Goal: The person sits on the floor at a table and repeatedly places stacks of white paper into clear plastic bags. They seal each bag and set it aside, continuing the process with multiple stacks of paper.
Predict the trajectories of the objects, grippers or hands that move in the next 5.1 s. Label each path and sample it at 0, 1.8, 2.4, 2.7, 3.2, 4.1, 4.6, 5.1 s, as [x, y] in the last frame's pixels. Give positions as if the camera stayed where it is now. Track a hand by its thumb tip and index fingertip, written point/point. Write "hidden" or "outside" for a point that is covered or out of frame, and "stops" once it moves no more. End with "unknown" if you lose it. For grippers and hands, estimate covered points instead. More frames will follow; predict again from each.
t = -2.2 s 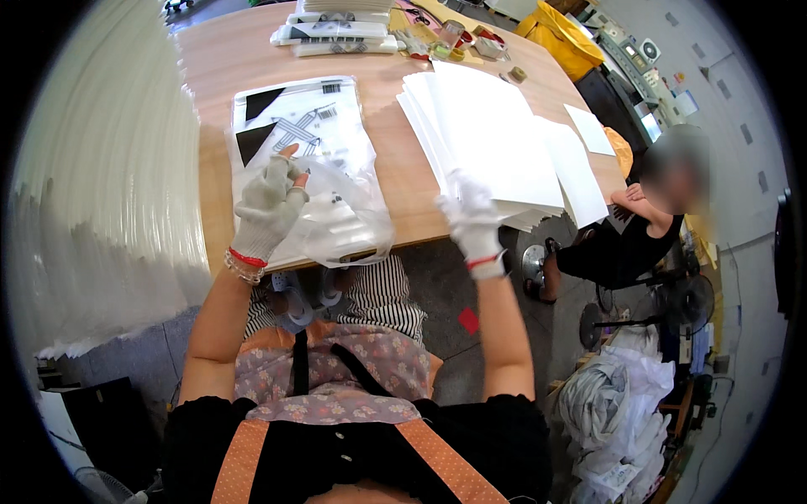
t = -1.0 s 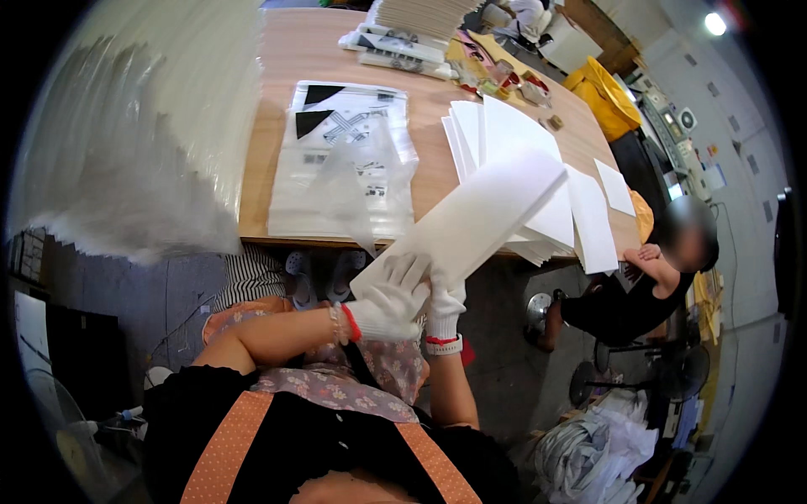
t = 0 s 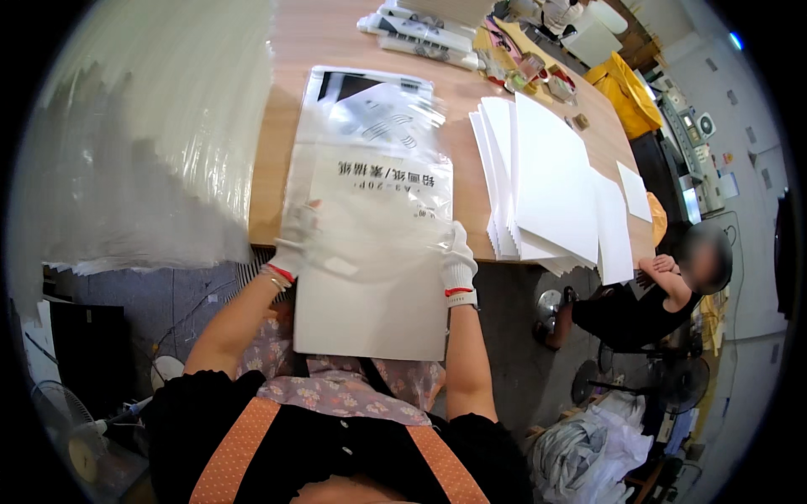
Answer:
clear printed plastic bag: hidden [296, 335] [365, 164] [381, 151] [384, 132] [365, 149] [362, 155] [362, 155]
stack of white paper: [555, 176] [555, 176] [555, 176] [555, 176] [555, 176] [555, 176] [560, 173] [480, 248]

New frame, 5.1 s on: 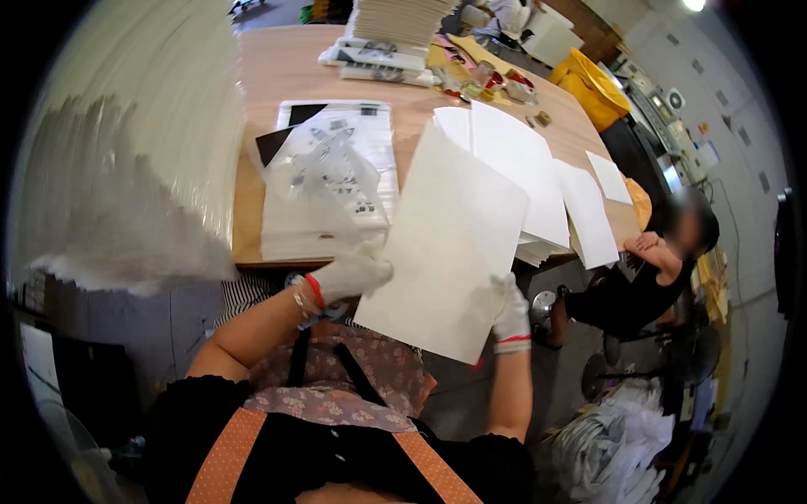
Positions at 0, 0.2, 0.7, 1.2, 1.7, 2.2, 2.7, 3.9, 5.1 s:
clear printed plastic bag: [325, 174] [325, 174] [356, 190] [337, 179] [340, 301] [342, 257] [157, 68] hidden hidden
stack of white paper: [448, 246] [445, 231] [395, 252] [348, 261] [337, 298] [338, 260] [166, 43] hidden hidden
clear printed plastic bag: hidden hidden hidden hidden [315, 153] [315, 153] [315, 153] [338, 180] [349, 170]
left hand: [385, 284]/[389, 266] [416, 318]/[426, 280] [410, 263]/[415, 245] [310, 234]/[311, 216] [271, 385]/[282, 369] [309, 327]/[310, 328] unknown
right hand: [508, 277]/[485, 276] [436, 280]/[438, 267] [421, 284]/[425, 272] [404, 228]/[413, 208] [394, 379]/[396, 354] [441, 327]/[439, 316] [348, 94]/[346, 48] [352, 304]/[349, 301] [488, 205]/[508, 189]

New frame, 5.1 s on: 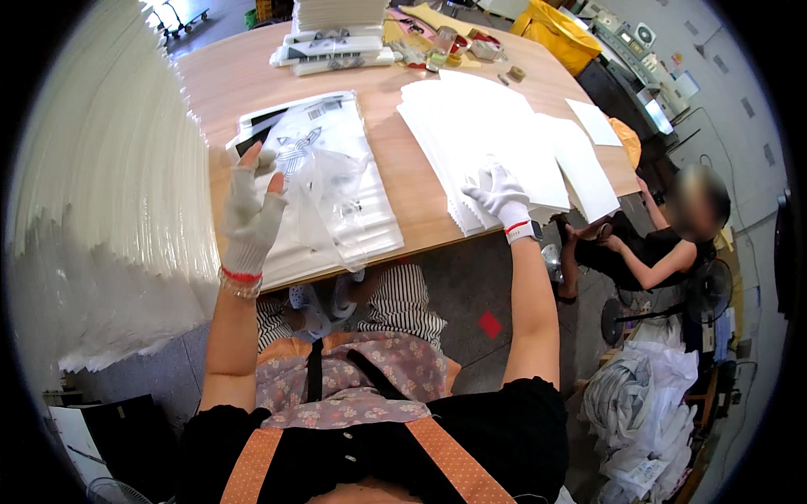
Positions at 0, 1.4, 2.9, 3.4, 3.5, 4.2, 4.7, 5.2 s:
clear printed plastic bag: [315, 183] [309, 197] [332, 311] [311, 225] [309, 193] hidden hidden hidden
stack of white paper: [498, 145] [457, 195] [335, 310] [323, 208] [329, 166] hidden hidden hidden
left hand: [280, 180]/[265, 148] [322, 142]/[340, 140] [291, 401]/[289, 385] [350, 339]/[344, 331] [336, 411]/[326, 405] [66, 400]/[65, 373] [328, 248]/[322, 245] [264, 167]/[273, 169]
right hand: [473, 178]/[490, 157] [456, 302]/[453, 289] [406, 395]/[398, 375] [384, 301]/[376, 288] [369, 290]/[356, 273] [79, 316]/[56, 258] [428, 262]/[411, 263] [351, 229]/[364, 220]

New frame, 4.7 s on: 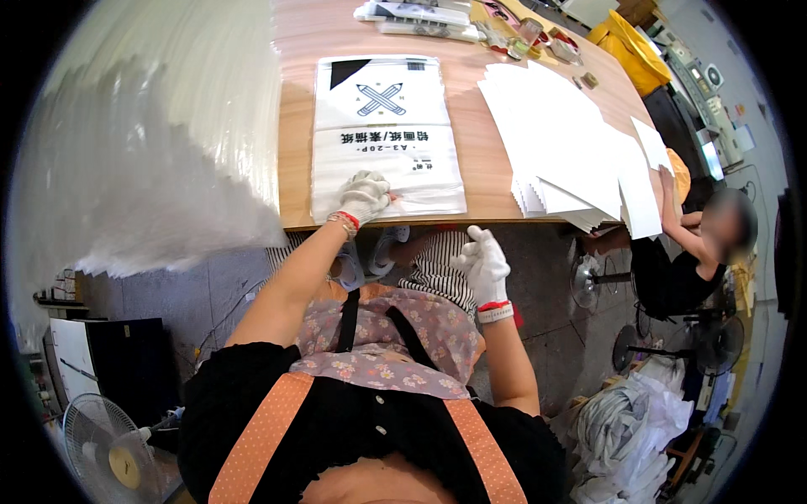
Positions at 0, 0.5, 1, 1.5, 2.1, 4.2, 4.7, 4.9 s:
clear printed plastic bag: [385, 136] [381, 125] [392, 124] [391, 132] [391, 132] [391, 238] [401, 153] [298, 83]
stack of white paper: [567, 141] [567, 141] [567, 141] [576, 145] [514, 208] [390, 240] [398, 166] [283, 90]
left hand: [392, 198]/[384, 195] [346, 105]/[356, 110] [401, 103]/[401, 81] [458, 197]/[464, 187] [453, 248]/[457, 218] [325, 326]/[328, 306] [428, 269]/[431, 271] unknown
right hand: [489, 233]/[471, 231] [418, 185]/[431, 180] [384, 181]/[388, 158] [566, 162]/[574, 151] [536, 246]/[515, 232] [449, 335]/[450, 310] [444, 262]/[437, 246] [475, 148]/[451, 112]

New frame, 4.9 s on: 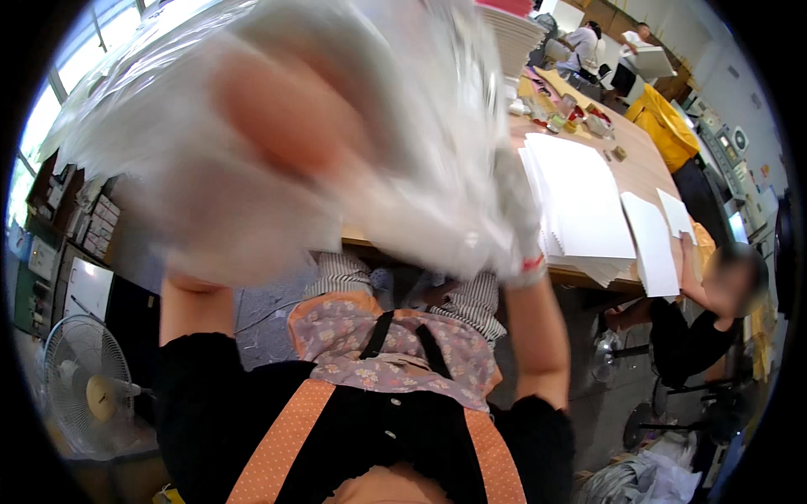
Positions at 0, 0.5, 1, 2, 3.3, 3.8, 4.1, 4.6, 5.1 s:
clear printed plastic bag: [378, 113] [175, 64] hidden hidden hidden hidden hidden hidden hidden
clear printed plastic bag: [407, 171] [407, 171] [428, 175] [451, 156] [426, 183] [426, 183] [419, 185] [437, 156] [432, 191]
stack of white paper: [580, 195] [580, 195] [580, 195] [580, 195] [553, 218] [519, 241] [567, 228] [444, 230] [426, 265]
left hand: [357, 108]/[376, 95] [52, 184]/[58, 176] [428, 233]/[421, 230] [452, 150]/[456, 135] [506, 243]/[511, 249] [490, 292]/[496, 253] [456, 168]/[452, 158] [470, 227]/[477, 213] [371, 227]/[369, 218]
right hand: [492, 173]/[477, 151] outside [508, 247]/[490, 246] [431, 206]/[433, 191] [540, 260]/[537, 252] [505, 276]/[505, 266] [532, 287]/[541, 276] [484, 225]/[504, 216] [485, 249]/[493, 232]

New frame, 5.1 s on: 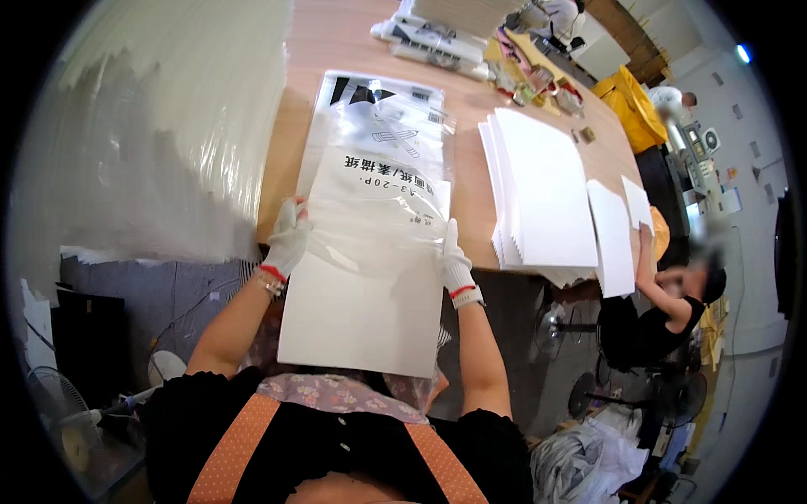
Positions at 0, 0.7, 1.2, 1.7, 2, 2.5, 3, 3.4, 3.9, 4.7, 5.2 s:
clear printed plastic bag: [381, 176] [375, 257] [204, 148] hidden hidden hidden hidden hidden hidden hidden hidden
stack of white paper: [368, 265] [376, 260] [233, 106] hidden hidden hidden hidden hidden hidden hidden hidden
clear printed plastic bag: hidden [373, 131] [373, 131] [373, 131] [373, 131] [382, 166] [396, 152] [393, 169] [388, 167] stops
stack of white paper: [545, 189] [545, 189] [545, 189] [545, 189] [545, 189] [545, 189] [545, 189] [545, 189] [546, 199] [489, 255] [434, 274]
left hand: [304, 219]/[303, 206] [296, 337]/[294, 335] unknown
right hand: [437, 247]/[449, 227] [445, 352]/[452, 333] [486, 218]/[445, 175] unknown

